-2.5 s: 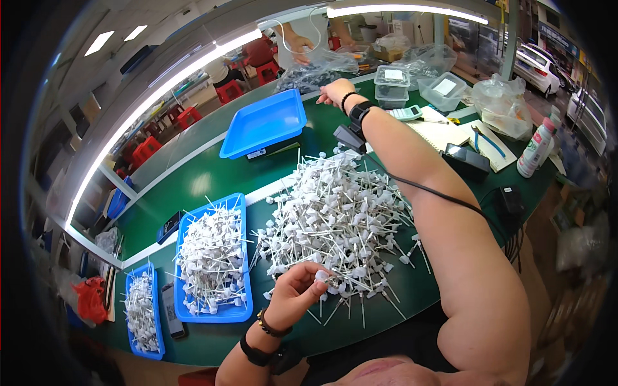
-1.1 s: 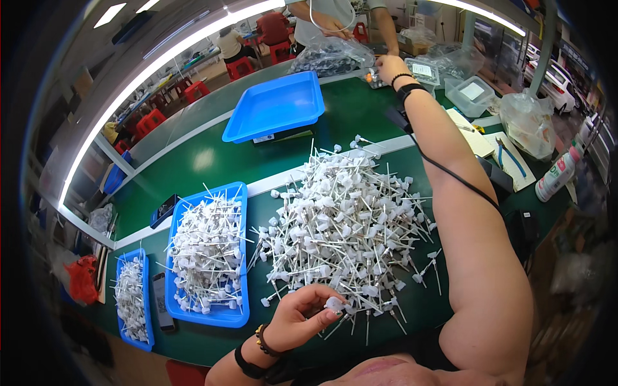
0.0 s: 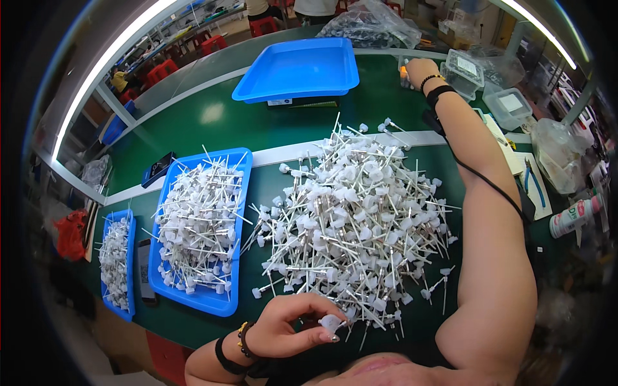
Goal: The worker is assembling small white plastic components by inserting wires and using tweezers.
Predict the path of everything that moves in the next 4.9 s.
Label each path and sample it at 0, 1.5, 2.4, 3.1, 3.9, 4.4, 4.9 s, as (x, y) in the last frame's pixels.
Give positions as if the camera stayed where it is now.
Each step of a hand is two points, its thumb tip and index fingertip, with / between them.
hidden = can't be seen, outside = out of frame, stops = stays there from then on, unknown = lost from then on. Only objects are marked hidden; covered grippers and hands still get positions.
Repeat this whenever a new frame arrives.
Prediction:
clear plastic box of tools: (409, 74) (456, 153) stops
orange utility knife: (404, 72) (454, 169) stops
left hand: (330, 336)/(340, 315) (322, 333)/(327, 314) (324, 334)/(327, 316) (322, 332)/(325, 315) (328, 337)/(333, 321) stops
right hand: (414, 74)/(414, 73) (455, 142)/(465, 144) (479, 116)/(480, 119) (465, 130)/(460, 132) (475, 157)/(475, 136) (480, 155)/(481, 147) (483, 146)/(482, 126)

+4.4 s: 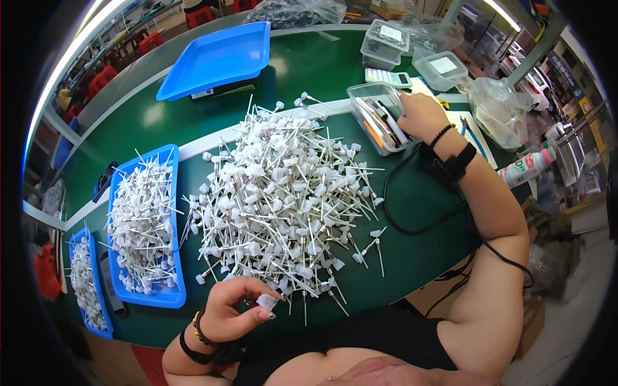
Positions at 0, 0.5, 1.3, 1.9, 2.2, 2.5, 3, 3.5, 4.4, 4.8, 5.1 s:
white plastic component with stem: (267, 302) (264, 304) (262, 302) (266, 303) (267, 306) (268, 303) (264, 301) (259, 294) (248, 290) stops
black tweezers: hidden hidden (393, 120) (393, 120) (392, 112) (396, 107) (406, 102) (396, 118) hidden hidden hidden
left hand: (269, 314)/(271, 297) (267, 314)/(269, 298) (265, 311)/(267, 296) (267, 313)/(269, 298) (269, 315)/(270, 300) (269, 314)/(271, 298) (268, 311)/(269, 296) (262, 304)/(262, 289) (254, 296)/(251, 282) (250, 292)/(247, 280) (251, 293)/(245, 285)
right hand: (406, 117)/(407, 109) (407, 108)/(405, 88) (394, 103)/(393, 96) (411, 125)/(410, 115) (414, 120)/(412, 114) (421, 106)/(420, 104) (429, 104)/(422, 99) (408, 111)/(416, 112) (399, 126)/(398, 116) (397, 126)/(393, 128) (386, 130)/(384, 127)

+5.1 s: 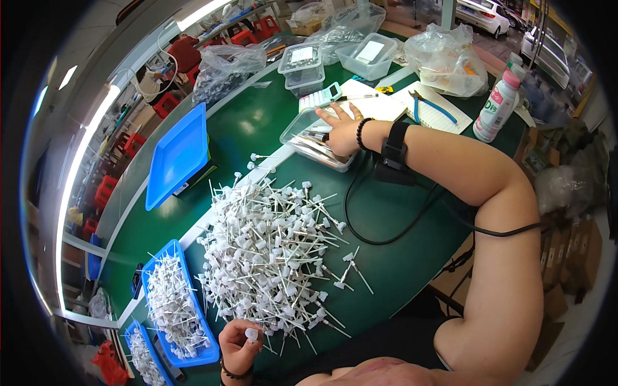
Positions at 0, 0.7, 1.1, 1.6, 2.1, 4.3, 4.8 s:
white plastic component with stem: (251, 334) (261, 342) (262, 342) (266, 343) (270, 341) (257, 348) (258, 348)
flat silver tweezers: hidden hidden (320, 135) (349, 127) (348, 147) (287, 311) (286, 314)
left hand: (253, 336)/(253, 331) (263, 347)/(263, 336) (264, 348)/(266, 335) (268, 349)/(269, 336) (273, 348)/(274, 336) (264, 359)/(252, 345) (264, 359)/(251, 347)
right hand: (336, 149)/(336, 145) (324, 146)/(333, 125) (324, 145)/(329, 107) (368, 115)/(383, 112) (378, 137)/(373, 143) (288, 311)/(286, 305) (289, 314)/(284, 307)

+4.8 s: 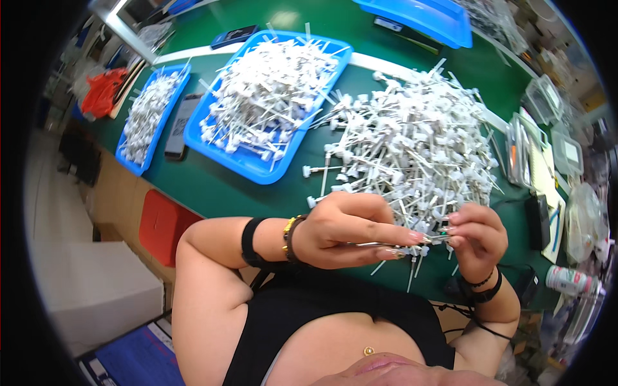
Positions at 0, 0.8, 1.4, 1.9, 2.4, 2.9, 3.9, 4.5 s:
white plastic component with stem: (413, 245) (379, 222) (379, 230) (376, 226) (372, 209) (372, 209) (366, 198) (364, 189)
pointed steel tweezers: (498, 154) (498, 154) (487, 128) (543, 135) hidden hidden hidden hidden
flat silver tweezers: (442, 234) (526, 95) hidden hidden hidden hidden hidden hidden
left hand: (387, 256)/(416, 241) (381, 230)/(396, 224) (384, 235)/(390, 235) (379, 232)/(389, 230) (376, 212)/(381, 216) (376, 212)/(378, 216) (369, 195)/(369, 198) (366, 183)/(366, 189)
right hand: (446, 237)/(452, 229) (524, 114)/(524, 113) (491, 149)/(494, 145) (535, 152)/(539, 151) (515, 149)/(523, 143) (525, 156)/(529, 157) (508, 160)/(517, 142) (511, 157)/(512, 148)

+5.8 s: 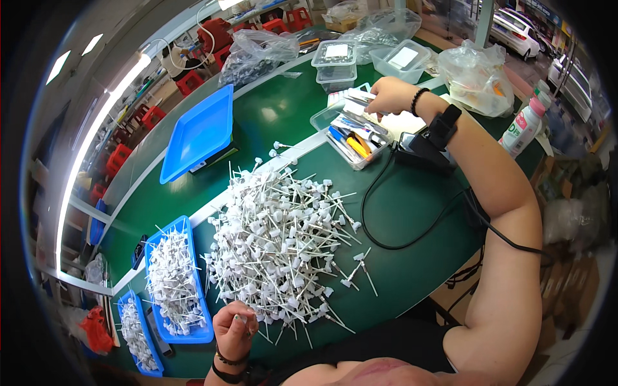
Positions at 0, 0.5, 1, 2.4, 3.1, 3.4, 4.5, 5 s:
broad silver tweezers: (359, 98) (356, 99) (365, 98) hidden hidden hidden (337, 110) (338, 108)
fine-tipped metal tweezers: hidden hidden (346, 100) hidden hidden hidden (346, 142) (349, 145)
right hand: (372, 111)/(381, 111) (367, 113)/(375, 113) (371, 116)/(369, 117) (355, 121)/(353, 106) (330, 134)/(329, 142) (329, 136)/(332, 140) (340, 133)/(341, 129) (338, 130)/(342, 125)

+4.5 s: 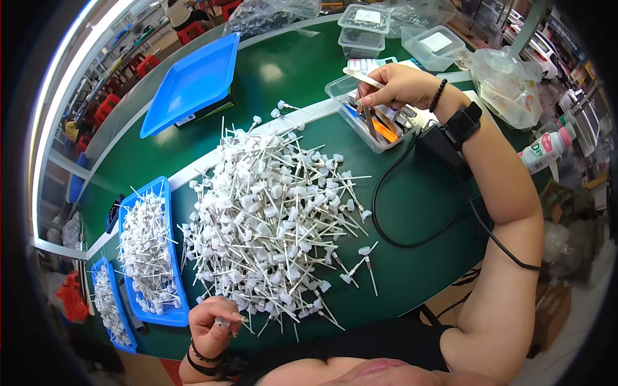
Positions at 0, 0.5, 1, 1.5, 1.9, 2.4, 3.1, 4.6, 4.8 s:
white plastic component with stem: (222, 323) (223, 323) (221, 322) (222, 321) (222, 322) (225, 324) (231, 330) (239, 334) (240, 335)
broad silver tweezers: (365, 78) (367, 76) (395, 78) hidden hidden hidden hidden hidden hidden
fine-tipped metal tweezers: (368, 116) (370, 119) hidden hidden hidden hidden (349, 84) (376, 101) (378, 118)
left hand: (220, 324)/(235, 318) (222, 327)/(235, 320) (219, 324)/(234, 317) (221, 324)/(234, 318) (221, 325)/(234, 317) (226, 328)/(236, 321) (233, 331)/(246, 324) (241, 336)/(252, 328) (243, 338)/(252, 329)
right hand: (364, 104)/(365, 100) (363, 101)/(365, 96) (386, 96)/(396, 81) (373, 108)/(379, 96) (371, 114)/(362, 102) (356, 114)/(365, 108) (347, 109)/(360, 104) (391, 93)/(381, 77) (397, 103)/(390, 88)

